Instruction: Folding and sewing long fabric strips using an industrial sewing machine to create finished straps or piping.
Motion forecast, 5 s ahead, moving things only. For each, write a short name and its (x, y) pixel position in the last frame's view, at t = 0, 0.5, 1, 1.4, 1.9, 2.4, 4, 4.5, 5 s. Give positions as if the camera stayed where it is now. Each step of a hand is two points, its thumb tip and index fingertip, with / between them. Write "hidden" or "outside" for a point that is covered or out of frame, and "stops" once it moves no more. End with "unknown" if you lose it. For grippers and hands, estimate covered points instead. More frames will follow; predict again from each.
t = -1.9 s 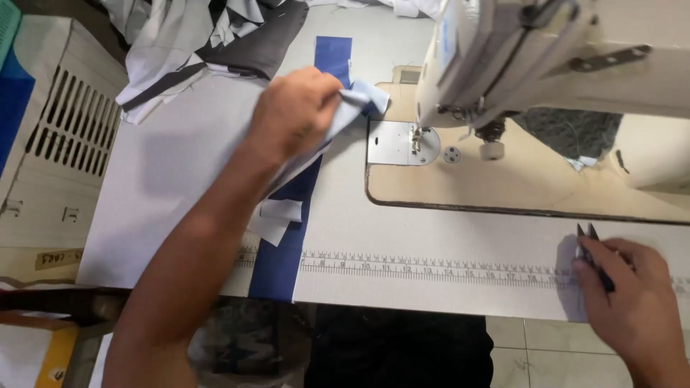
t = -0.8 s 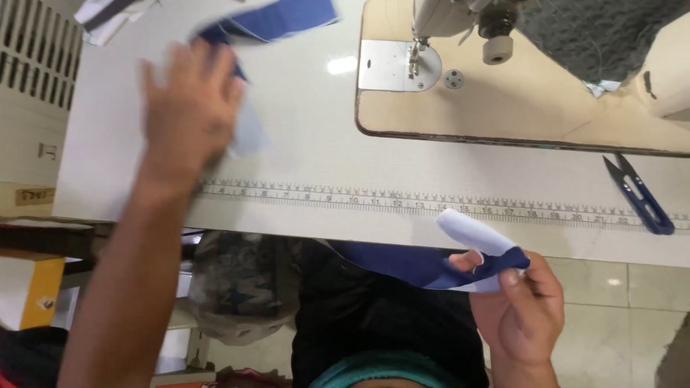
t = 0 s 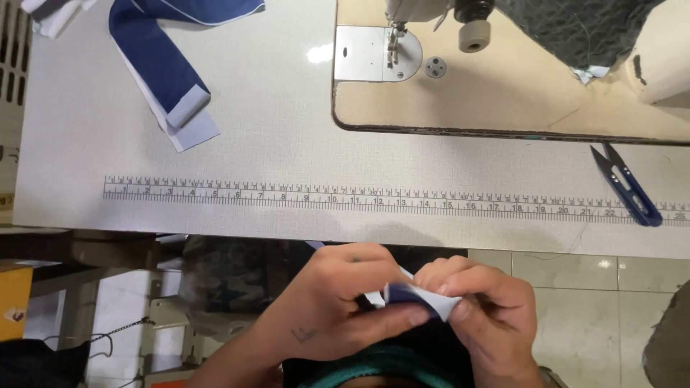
navy and pale blue fabric strip: (415, 297) (426, 306) (422, 294) (423, 281) (421, 279) (417, 281) (588, 367) (544, 267) (487, 202)
left hand: (426, 316)/(415, 304) (431, 317)/(427, 300) (428, 301)/(424, 286) (421, 284)/(425, 271) (420, 284)/(420, 272) (415, 286)/(412, 273) outside/(456, 351) (427, 327)/(397, 267) (396, 355)/(370, 346)
right hand: (460, 306)/(438, 293) (437, 294)/(424, 285) (457, 289)/(430, 278) (444, 286)/(438, 275) (432, 286)/(429, 272) (426, 287)/(423, 275) unknown

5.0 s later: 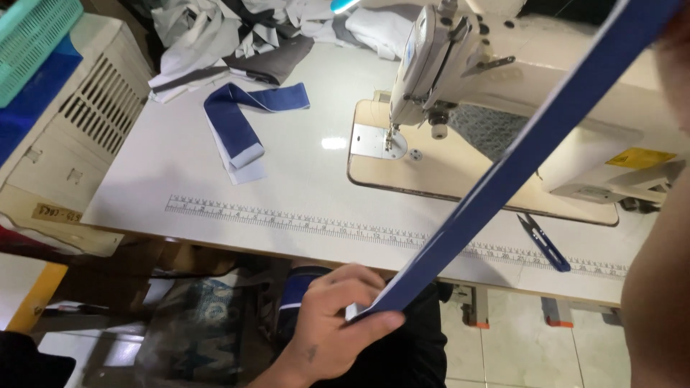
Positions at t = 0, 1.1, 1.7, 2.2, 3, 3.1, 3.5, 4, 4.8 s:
navy and pale blue fabric strip: (453, 235) (389, 253) (387, 248) (385, 249) (386, 244) (387, 244) (386, 247) (378, 281) (374, 288)
left hand: (398, 315)/(377, 317) (384, 326)/(382, 337) (393, 172)/(388, 161) (392, 167)/(386, 158) (393, 166)/(387, 155) (393, 166)/(386, 150) (361, 301)/(354, 284) (368, 310)/(363, 298) (372, 302)/(378, 313)
right hand: (663, 31)/(659, 32) (396, 154)/(398, 154) (396, 152)/(397, 151) (401, 149)/(395, 149) (402, 150)/(399, 150) (402, 149)/(399, 150) (443, 254)/(426, 250) (379, 297)/(377, 291) (391, 299)/(386, 284)

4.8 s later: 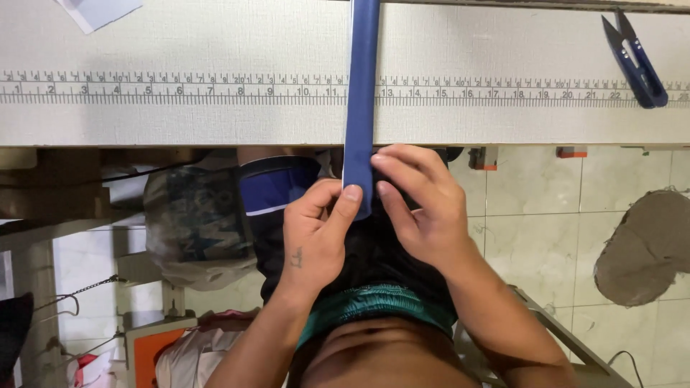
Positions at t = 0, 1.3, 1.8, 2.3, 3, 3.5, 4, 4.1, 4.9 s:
navy and pale blue fabric strip: (358, 167) (369, 152) (375, 159) (371, 179) (375, 167) (370, 167) (369, 149) (368, 148) (369, 119)
left hand: (356, 187)/(366, 198) (376, 237)/(369, 235) (352, 293)/(348, 310) (290, 383)/(288, 384) (360, 242)/(365, 257) (370, 257)/(371, 264) (369, 255)/(367, 268) (371, 254)/(368, 270) (366, 248)/(362, 260)
right hand: (383, 179)/(373, 160) (374, 192)/(360, 186) (374, 194)/(364, 198) (362, 208)/(356, 213) (377, 236)/(372, 232) (373, 238)/(358, 225) (370, 176)/(355, 162) (370, 174)/(352, 154) (373, 173)/(351, 145)

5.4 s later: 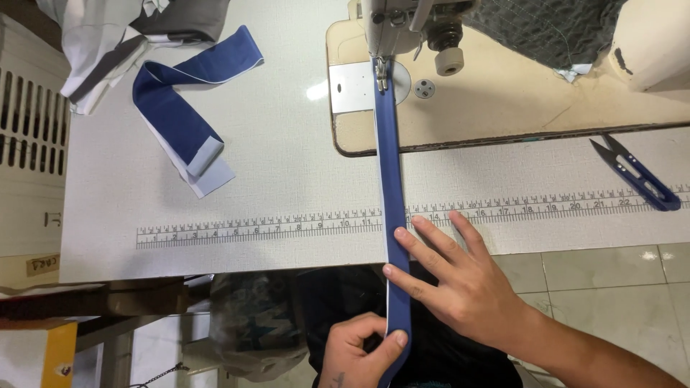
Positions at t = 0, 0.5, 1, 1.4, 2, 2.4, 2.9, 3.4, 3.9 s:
navy and pale blue fabric strip: (395, 232) (393, 217) (393, 215) (393, 205) (390, 204) (389, 198) (392, 224) (409, 235) (411, 241)
left hand: (404, 333)/(405, 339) (405, 306)/(404, 317) (404, 301)/(406, 310) (409, 306)/(404, 303) (400, 304)/(409, 306) (401, 298)/(406, 308) (416, 340)/(413, 341) outside (418, 382)/(428, 349)
right hand: (406, 282)/(387, 268) (406, 292)/(389, 275) (407, 291)/(392, 273) (402, 290)/(389, 272) (401, 291)/(388, 275) (402, 288)/(388, 272) (423, 325)/(420, 288) (434, 331)/(417, 331) (437, 340)/(417, 354)

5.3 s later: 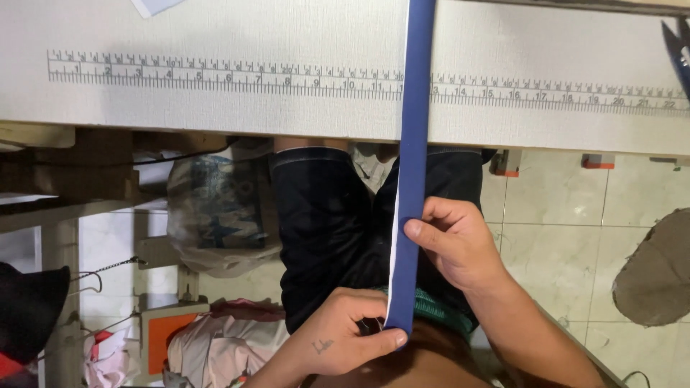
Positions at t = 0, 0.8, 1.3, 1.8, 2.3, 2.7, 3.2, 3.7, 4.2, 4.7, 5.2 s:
navy and pale blue fabric strip: (413, 151) (383, 179) (397, 130) (418, 55) (417, 41) (418, 31) (423, 6) (421, 4) outside outside (419, 22)
left hand: (408, 333)/(403, 338) (361, 377)/outside (376, 350)/(376, 310) (411, 222)/(411, 219) (404, 226)/(394, 236) (403, 229)/(391, 241) (404, 209)/(394, 221) (405, 198)/(402, 205) (406, 181)/(405, 202) (408, 169)/(407, 197) (410, 181)/(417, 201)
right hand: (407, 227)/(409, 231) (397, 197)/(388, 194) (400, 196)/(386, 190) (422, 216)/(406, 194) (422, 210)/(407, 196) (416, 209)/(406, 196) (420, 186)/(408, 168) (422, 170)/(410, 155) (425, 167)/(411, 153) (425, 162)/(412, 147) (416, 167)/(407, 142)

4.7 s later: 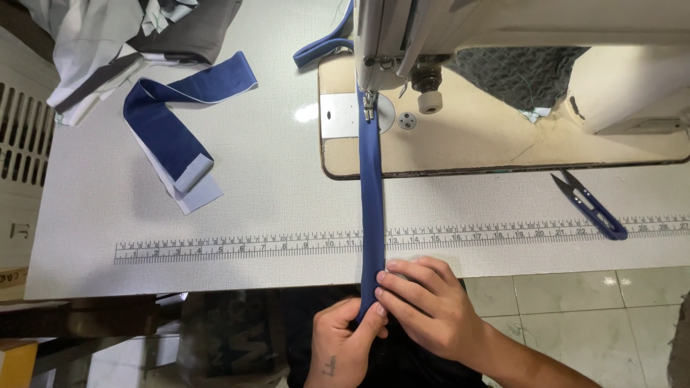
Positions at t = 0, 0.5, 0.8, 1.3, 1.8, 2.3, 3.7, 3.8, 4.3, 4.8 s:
navy and pale blue fabric strip: (371, 178) (371, 203) (373, 237) (377, 291) (380, 311) (388, 325) (404, 330) (412, 313) (450, 309) (500, 304)
left hand: (382, 304)/(386, 327) (382, 319)/(393, 334) (397, 373)/outside outside outside outside outside outside unknown
right hand: (389, 306)/(378, 293) (381, 311)/(373, 290) (382, 320)/(371, 307) outside outside outside unknown

